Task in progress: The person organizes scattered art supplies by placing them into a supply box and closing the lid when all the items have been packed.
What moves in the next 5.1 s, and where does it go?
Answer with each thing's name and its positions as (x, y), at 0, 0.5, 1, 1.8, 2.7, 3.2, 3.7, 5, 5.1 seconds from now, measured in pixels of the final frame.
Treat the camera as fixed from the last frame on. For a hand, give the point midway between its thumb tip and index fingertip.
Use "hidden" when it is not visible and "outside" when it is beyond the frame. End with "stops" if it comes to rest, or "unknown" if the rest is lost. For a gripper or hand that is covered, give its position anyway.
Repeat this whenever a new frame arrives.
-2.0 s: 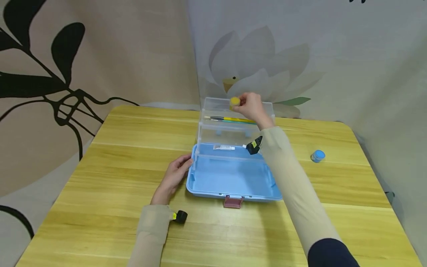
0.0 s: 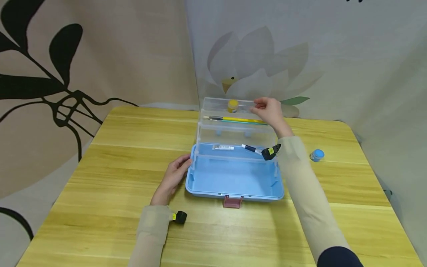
blue paint jar: (317, 155) (317, 155) (317, 155) (317, 155) (317, 155) (317, 144) (306, 131) (258, 106) (257, 106)
right hand: (248, 106) (274, 115) (298, 128) (318, 148) (313, 155) (312, 144) (300, 131) (254, 108) (253, 108)

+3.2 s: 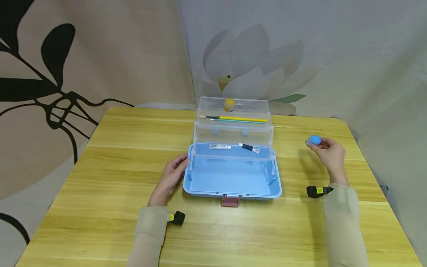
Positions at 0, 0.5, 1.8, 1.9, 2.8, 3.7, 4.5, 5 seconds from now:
blue paint jar: (314, 142) (302, 129) (253, 104) (251, 104) (246, 105) stops
right hand: (309, 142) (297, 129) (251, 107) (250, 107) (245, 107) (249, 105) (271, 117) (268, 125)

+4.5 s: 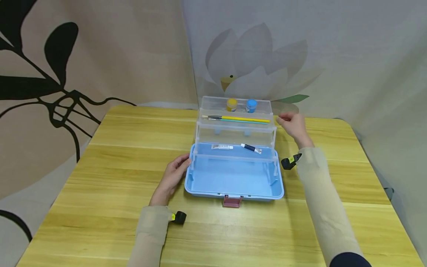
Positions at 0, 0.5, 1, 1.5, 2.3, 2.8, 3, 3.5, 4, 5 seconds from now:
right hand: (274, 117) (270, 125) (268, 127) (267, 127) (270, 123) (274, 121) (275, 118) (279, 123) (285, 137) (284, 169)

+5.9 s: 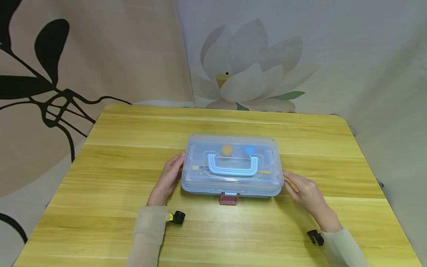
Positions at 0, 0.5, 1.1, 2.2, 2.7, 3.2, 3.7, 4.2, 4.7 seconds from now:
left hand: (184, 153) (185, 154) (185, 154) (185, 154) (185, 154) (185, 154) (182, 159) (194, 180) (195, 181)
right hand: (278, 177) (277, 188) (241, 205) (234, 206) (234, 200) (236, 194) (255, 181) stops

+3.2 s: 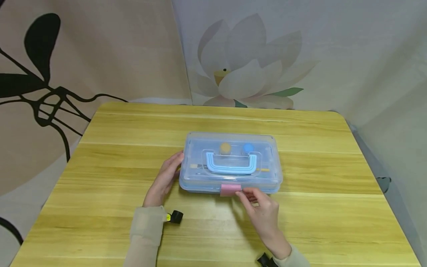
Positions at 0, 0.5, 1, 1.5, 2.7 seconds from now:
left hand: (183, 153) (180, 157) (193, 179) (194, 180) (197, 182)
right hand: (235, 192) (254, 180) stops

